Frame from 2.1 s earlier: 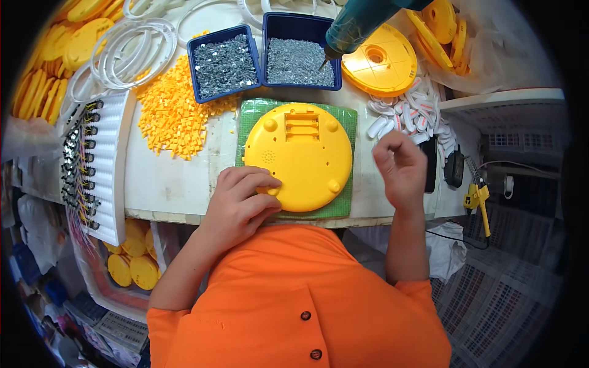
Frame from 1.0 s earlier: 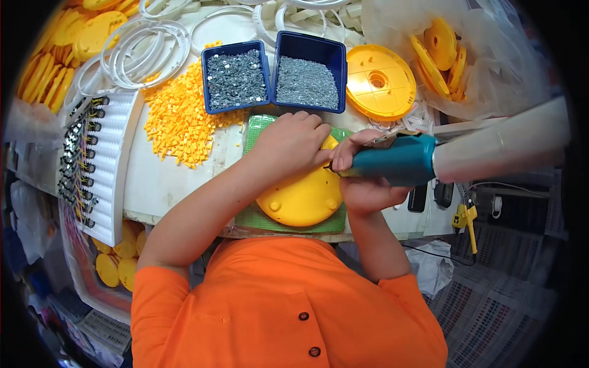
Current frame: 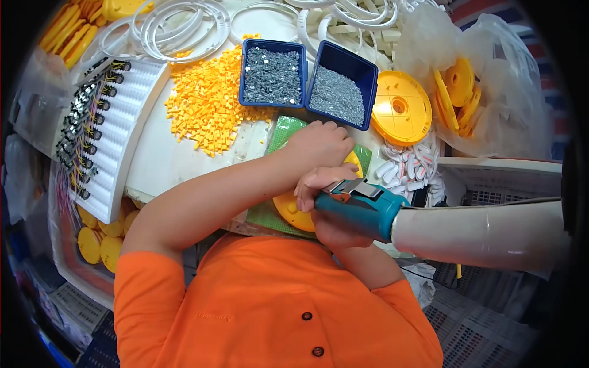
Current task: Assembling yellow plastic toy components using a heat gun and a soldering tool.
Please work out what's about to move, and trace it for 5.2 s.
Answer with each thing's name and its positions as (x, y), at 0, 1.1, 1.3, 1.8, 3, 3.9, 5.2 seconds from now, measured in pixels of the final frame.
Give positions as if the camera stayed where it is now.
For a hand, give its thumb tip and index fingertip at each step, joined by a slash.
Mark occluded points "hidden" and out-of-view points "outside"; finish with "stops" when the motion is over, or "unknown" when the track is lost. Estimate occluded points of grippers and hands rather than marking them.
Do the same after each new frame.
round yellow assembled toy: (308, 189) (305, 188) (304, 187) (311, 186) (315, 190) (310, 181) (314, 177)
teal electric screwdriver: (361, 210) (359, 157) (351, 158) (399, 121) (399, 141) (410, 198) (389, 251)
left hand: (349, 172)/(342, 149) (297, 175)/(286, 139) (296, 176)/(287, 139) (319, 155)/(314, 125) (348, 170)/(339, 148) (350, 209)/(355, 185) (323, 219)/(335, 194)
right hand: (357, 204)/(300, 185) (376, 164)/(294, 131) (368, 168)/(286, 139) (432, 140)/(359, 86) (428, 162)/(377, 119) (431, 225)/(396, 172) (404, 266)/(356, 218)

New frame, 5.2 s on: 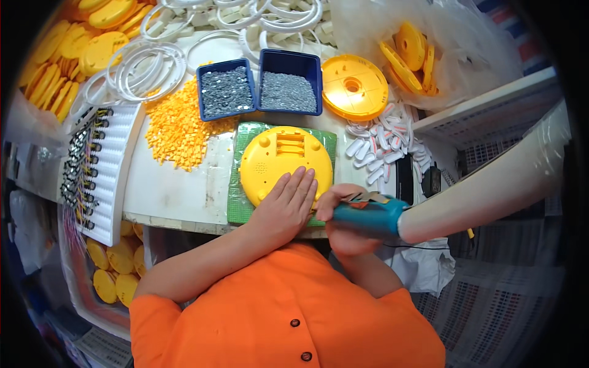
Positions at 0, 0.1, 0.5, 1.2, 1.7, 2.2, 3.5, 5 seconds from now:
round yellow assembled toy: (285, 169) (286, 169) (288, 168) (286, 166) (289, 168) (291, 146) (287, 190) (61, 199)
teal electric screwdriver: (370, 217) (384, 214) (327, 208) (325, 207) (338, 188) (366, 61) stops
left hand: (305, 207)/(309, 180) (298, 211)/(307, 179) (264, 205)/(280, 179) (265, 203)/(282, 181) (271, 211)/(283, 180) (272, 165)/(269, 132) (273, 216)/(264, 167) (76, 266)/(63, 252)
right hand: (388, 226)/(327, 193) (404, 228)/(341, 183) (345, 214)/(277, 189) (300, 217)/(263, 196) (366, 200)/(288, 160) (367, 116)/(371, 85) (321, 205)/(309, 165) (328, 177)/(307, 170)

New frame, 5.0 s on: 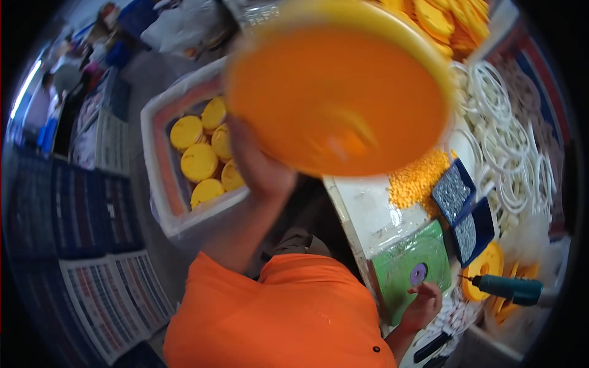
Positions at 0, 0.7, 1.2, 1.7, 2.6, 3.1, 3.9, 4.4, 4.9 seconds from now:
round yellow assembled toy: (341, 90) (228, 171) (295, 145) hidden hidden hidden hidden hidden hidden
round yellow toy half-shell: hidden hidden hidden hidden hidden (443, 26) (400, 270) (393, 266) (391, 267)
left hand: (271, 131)/(263, 99) (213, 166)/(210, 177) (285, 133)/(280, 135) (315, 142)/(315, 137) (398, 42)/(392, 29) (432, 20)/(439, 13) (466, 152)/(464, 147) (479, 143)/(481, 139) (489, 140)/(491, 134)
right hand: (432, 303)/(426, 285) (384, 260)/(382, 254) (365, 245)/(374, 241) (357, 245)/(367, 244) (349, 234)/(350, 229) (347, 226)/(345, 224) (420, 291)/(423, 285) (411, 288)/(418, 286) (410, 289)/(415, 287)

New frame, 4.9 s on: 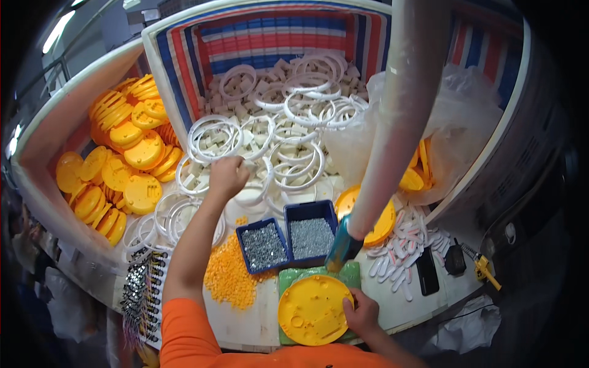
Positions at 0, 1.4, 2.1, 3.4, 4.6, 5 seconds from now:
small white gearbox: (243, 166) (310, 306) stops
left hand: (243, 170)/(241, 162) (313, 322)/(304, 296) (306, 317)/(306, 294) (304, 241)/(301, 238) (304, 252)/(303, 246) (302, 240)/(300, 236)
right hand: (344, 300)/(347, 292) (322, 307)/(318, 302) (326, 307)/(323, 302) (338, 287)/(336, 281) (321, 237)/(324, 233) (333, 263)/(333, 258)

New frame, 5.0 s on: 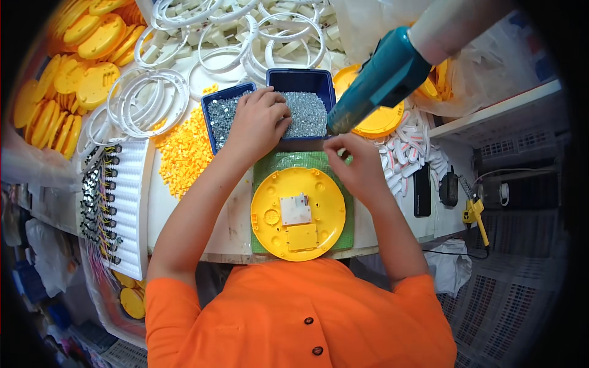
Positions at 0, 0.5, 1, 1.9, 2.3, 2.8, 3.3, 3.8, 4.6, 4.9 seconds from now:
teal electric screwdriver: (380, 79) (380, 79) (380, 79) (378, 184) (364, 222) (388, 195) (361, 173) (348, 175) (329, 177) (316, 186)
left hand: (286, 120)/(285, 115) (286, 132)/(286, 128) (277, 228)/(288, 218) (298, 226)/(303, 191) (311, 228)/(311, 184) (304, 226)/(309, 188) (284, 244)/(291, 223) (283, 241)/(291, 223) (288, 242)/(294, 224) (289, 240)/(294, 224)
right hand: (325, 154)/(326, 147) (310, 222)/(312, 217) (359, 161)/(361, 145) (401, 183)/(334, 158) (370, 212)/(317, 206) (410, 197)/(337, 162) (391, 181)/(317, 150) (378, 181)/(310, 162) (375, 180)/(297, 155) (350, 189)/(287, 171)

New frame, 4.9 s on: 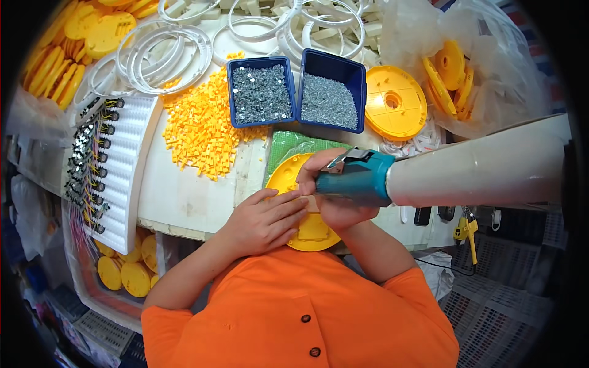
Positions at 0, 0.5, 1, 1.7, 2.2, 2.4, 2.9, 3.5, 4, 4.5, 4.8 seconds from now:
teal electric screwdriver: (355, 178) (380, 216) (372, 211) (441, 118) (441, 118) (441, 118) (441, 118) (441, 118) (441, 118) (441, 118) (447, 128)
round yellow toy half-shell: (308, 201) (311, 199) (307, 198) (311, 200) (309, 201) (305, 207) (319, 203) (315, 200) (319, 198) (323, 202) (323, 202)
small white gearbox: (311, 200) (309, 195) (309, 195) (309, 195) (309, 195) (313, 196) hidden hidden hidden (324, 197) (324, 197)
wired circuit board with speaker: hidden hidden hidden (100, 208) (83, 223) (94, 206) (286, 196) (273, 194) (275, 193) (289, 200) (289, 200)
left hand: (295, 228)/(303, 212) (290, 236)/(293, 209) (291, 246)/(294, 207) (107, 212)/(101, 203) (78, 220)/(77, 213) (84, 213)/(82, 205) (267, 192)/(276, 188) (254, 188)/(256, 183) (255, 139)/(260, 122) (260, 102)/(257, 99) (282, 159)/(285, 155)
right hand: (381, 187)/(318, 156) (394, 211)/(326, 190) (399, 216)/(336, 175) (331, 214)/(334, 192) (337, 208)/(335, 194) (319, 215)/(312, 199) (281, 189)/(266, 185) (287, 202)/(293, 195) (295, 203)/(300, 193) (406, 179)/(429, 133) (461, 151)/(390, 99)

